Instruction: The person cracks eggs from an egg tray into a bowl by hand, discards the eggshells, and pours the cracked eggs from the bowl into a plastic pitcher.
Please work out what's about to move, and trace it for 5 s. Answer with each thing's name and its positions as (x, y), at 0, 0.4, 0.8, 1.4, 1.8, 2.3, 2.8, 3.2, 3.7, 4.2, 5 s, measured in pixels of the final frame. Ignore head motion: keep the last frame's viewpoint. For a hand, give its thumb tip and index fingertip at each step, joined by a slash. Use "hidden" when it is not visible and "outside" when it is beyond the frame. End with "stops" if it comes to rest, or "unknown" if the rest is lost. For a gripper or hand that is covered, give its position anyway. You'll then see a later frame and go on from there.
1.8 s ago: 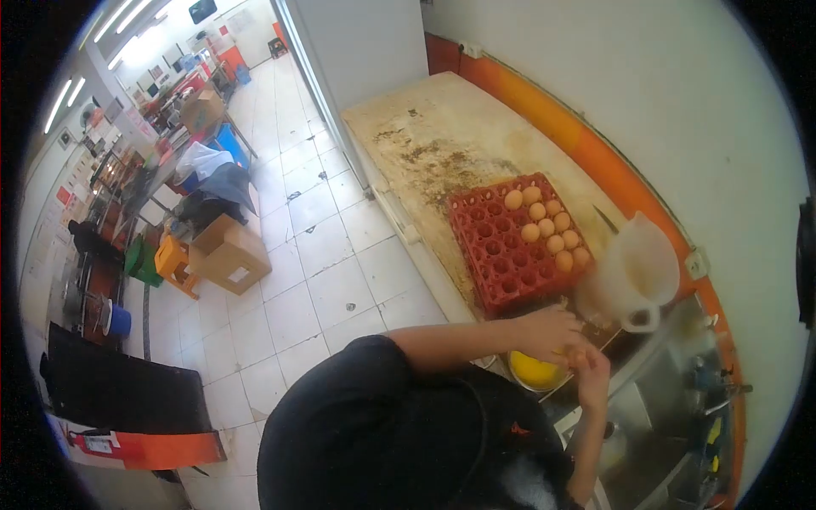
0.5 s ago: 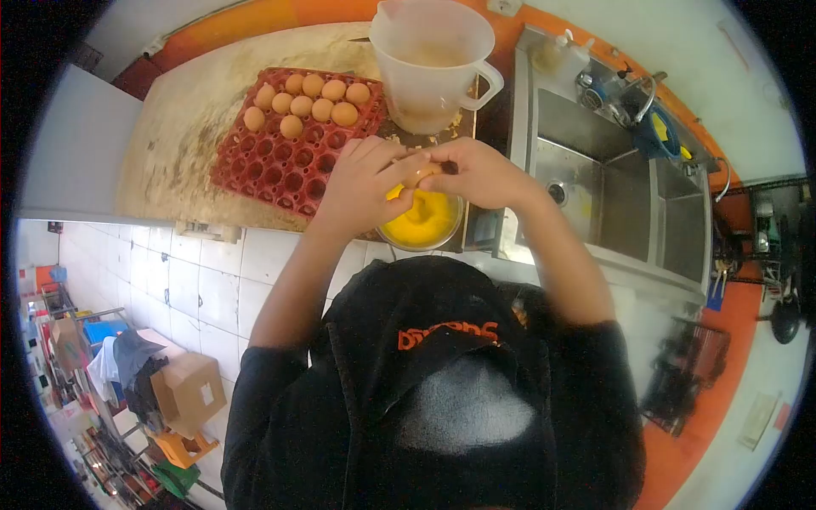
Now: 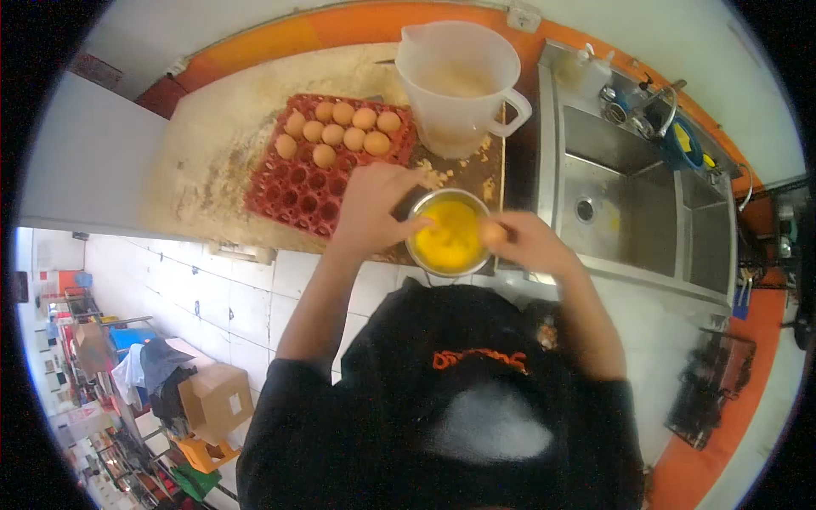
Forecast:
small steel bowl: (449, 232) (449, 232) (449, 232) (449, 232) (449, 232) (470, 223) (533, 58) (485, 15) (535, 19) (468, 229) (448, 214)
brown egg: (492, 233) (568, 353) hidden hidden hidden hidden hidden hidden hidden hidden hidden
brown egg: (324, 156) (324, 156) (325, 155) (320, 157) (317, 156) (312, 152) (308, 155) (324, 164) (326, 166) (325, 189) (342, 188)
brown egg: (286, 145) (289, 146) (292, 147) (291, 148) (293, 148) (292, 145) (293, 144) (312, 149) (315, 152) (326, 175) hidden
left hand: (423, 215)/(419, 169) (327, 157)/(299, 132) (330, 159)/(307, 147) (320, 154)/(306, 147) (326, 158)/(310, 145) (320, 154)/(300, 142) (318, 155)/(296, 142) (331, 169)/(310, 150) (333, 171)/(313, 153) (342, 191)/(325, 173) (363, 183)/(329, 175)
right hand: (493, 251)/(485, 232) (570, 354)/(584, 343) (582, 267)/(587, 248) (646, 223)/(661, 200) (509, 231)/(512, 235) (498, 244)/(498, 228) (591, 83)/(602, 89) (532, 23)/(543, 25) (588, 66)/(593, 69) (500, 237)/(504, 234) (624, 146)/(631, 128)

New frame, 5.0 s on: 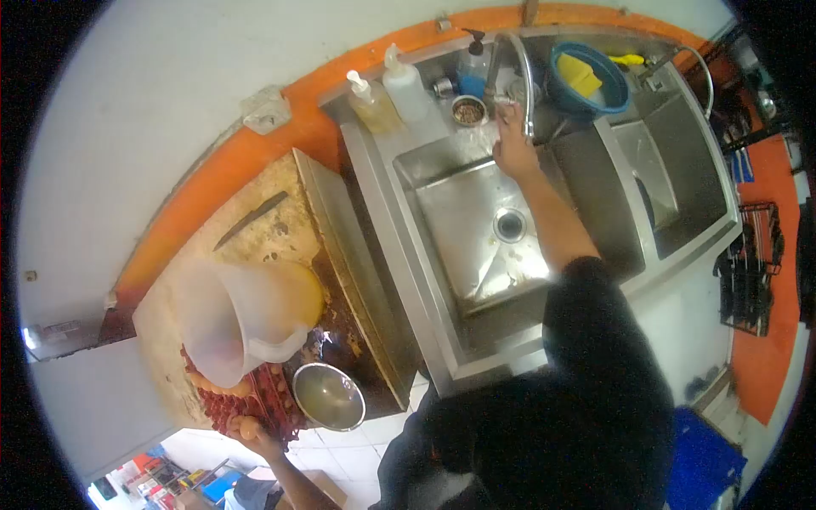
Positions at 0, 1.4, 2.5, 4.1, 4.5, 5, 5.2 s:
brown egg: (247, 428) (250, 431) (298, 429) hidden (581, 293) (401, 348) (351, 344)
left hand: (252, 427)/(237, 416) (258, 427)/(239, 430) (324, 427)/(293, 407) (482, 186)/(481, 184) (540, 283)/(541, 280) (320, 424)/(320, 419) (290, 427)/(287, 422)
right hand: (504, 145)/(499, 115) (501, 195)/(498, 193) (496, 200)/(499, 201) (522, 239)/(513, 234) (571, 297)/(581, 277) (404, 355)/(397, 336) (361, 349)/(346, 336)

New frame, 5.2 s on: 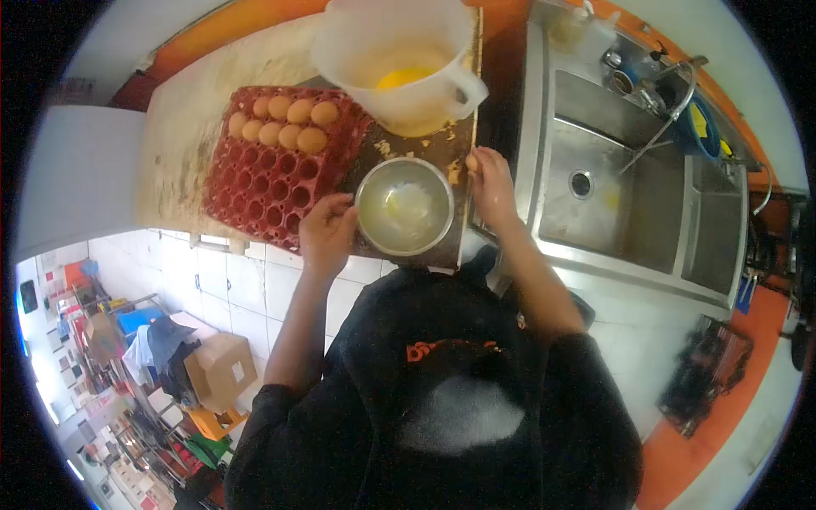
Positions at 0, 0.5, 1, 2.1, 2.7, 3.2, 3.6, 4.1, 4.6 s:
brown egg: (473, 162) (390, 202) (373, 201) (448, 236) hidden hidden hidden hidden hidden
brown egg: hidden hidden hidden hidden (447, 244) (472, 175) (408, 207) (393, 215) (381, 210)
left hand: (354, 208)/(350, 203) (377, 224)/(377, 191) (376, 214)/(371, 189) (395, 233)/(394, 197) (437, 237)/(457, 213) (397, 208)/(405, 181) (393, 224)/(397, 191) (391, 232)/(390, 206) (384, 221)/(378, 196)
right hand: (476, 173)/(478, 150) (392, 215)/(384, 182) (377, 211)/(369, 180) (440, 254)/(439, 222) (442, 267)/(456, 230) (471, 183)/(474, 166) (410, 221)/(404, 192) (393, 231)/(391, 196) (382, 222)/(377, 192)

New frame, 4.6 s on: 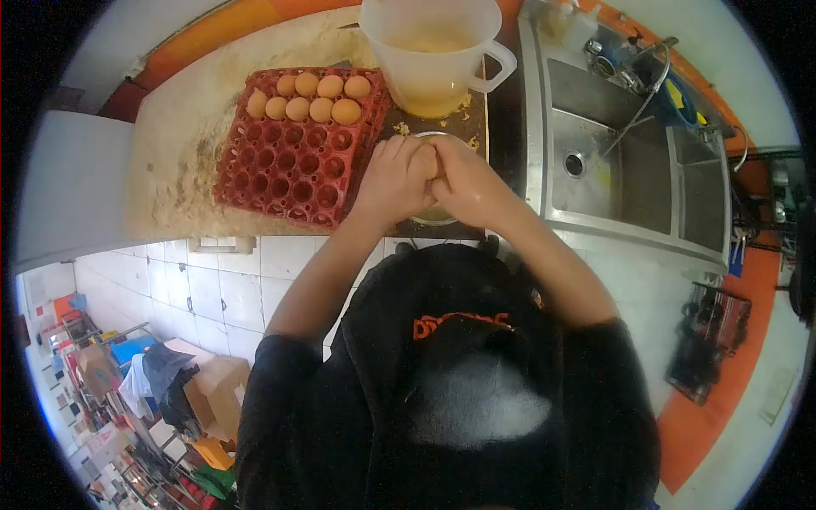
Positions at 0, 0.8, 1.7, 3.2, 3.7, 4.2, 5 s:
brown egg: (432, 166) (458, 163) hidden hidden hidden hidden hidden
brown egg: (345, 111) (345, 111) (346, 112) (451, 163) (432, 165) (425, 154) (441, 142)
left hand: (432, 179)/(431, 151) (436, 184)/(454, 149) (352, 119)/(338, 94) (442, 179)/(446, 139) (434, 177)/(431, 146) (422, 169)/(420, 142) (433, 160)/(440, 122)
right hand: (436, 176)/(429, 147) (453, 182)/(450, 148) (573, 261)/(583, 230) (450, 162)/(443, 140) (432, 176)/(421, 146) (425, 165)/(417, 136) (446, 150)/(428, 122)

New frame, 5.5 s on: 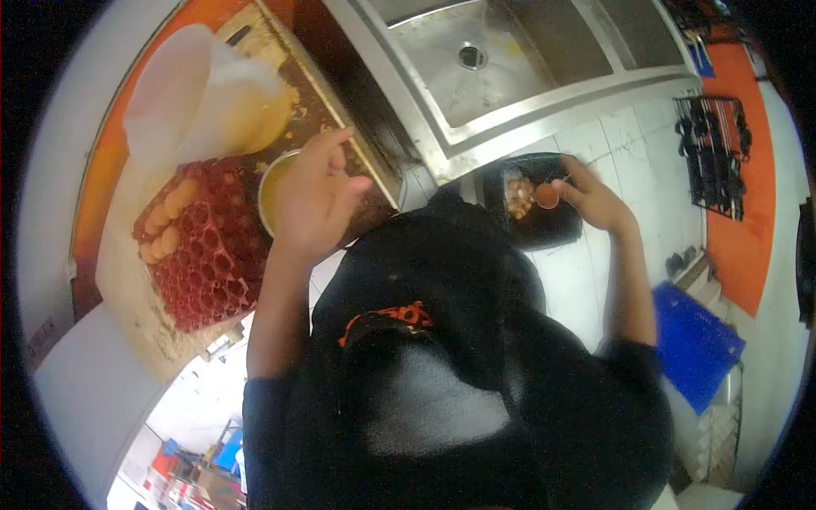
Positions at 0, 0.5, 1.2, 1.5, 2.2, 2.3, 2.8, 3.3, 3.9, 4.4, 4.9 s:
brown egg: hidden (347, 187) (309, 137) (263, 205) (265, 205) (262, 205) (476, 176) hidden hidden hidden hidden
brown egg: (170, 240) (170, 240) (170, 240) (170, 240) (170, 240) (170, 240) (170, 240) (173, 235) (157, 249) (164, 259) (170, 270)
left hand: (381, 187)/(349, 134) (326, 190)/(315, 118) (258, 223)/(238, 203) (273, 223)/(248, 193) (272, 217)/(253, 202) (271, 220)/(253, 205) (173, 240)/(143, 245) (178, 234)/(154, 232) (171, 240)/(148, 244) (161, 241)/(152, 254) (140, 263)/(142, 254)
right hand: (549, 182)/(537, 165) (356, 204)/(338, 164) (314, 150)/(300, 123) (271, 222)/(248, 202) (274, 213)/(249, 187) (275, 213)/(245, 189) (481, 200)/(465, 181) (434, 194)/(422, 165) (340, 205)/(328, 184) (357, 205)/(345, 189) (365, 192)/(353, 176)

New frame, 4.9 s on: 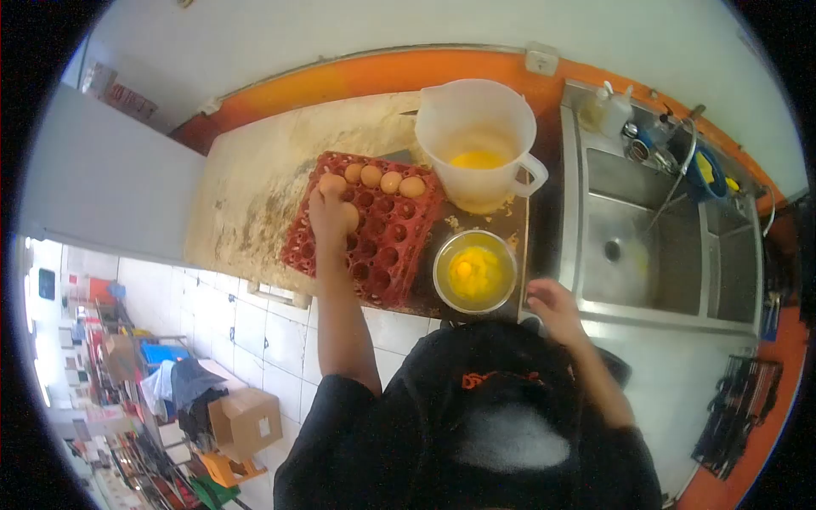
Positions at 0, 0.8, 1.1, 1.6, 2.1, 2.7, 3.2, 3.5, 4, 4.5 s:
small steel bowl: (474, 270) (474, 270) (474, 270) (474, 270) (474, 270) (474, 270) (474, 270) (474, 270) (474, 267) (489, 162)
brown egg: (348, 217) (535, 276) (537, 245) (488, 269) (477, 265) (473, 263) (554, 298) (588, 371) hidden hidden
brown egg: hidden (471, 326) (466, 322) hidden hidden hidden (454, 271) (438, 263) (425, 274) (374, 270)
left hand: (334, 186)/(336, 181) (487, 319)/(497, 309) (472, 315)/(479, 300) (478, 282)/(482, 251) (477, 277)/(475, 249) (466, 276)/(470, 246) (472, 271)/(461, 233) (445, 255)/(441, 235) (395, 251)/(421, 248) (362, 271)/(364, 250)
right hand: (529, 301)/(529, 286) (526, 284)/(532, 265) (534, 253)/(539, 235) (489, 279)/(482, 254) (478, 273)/(473, 247) (486, 273)/(473, 246) (550, 311)/(549, 295) (593, 355)/(598, 336) (498, 277)/(499, 271) (550, 166)/(552, 157)

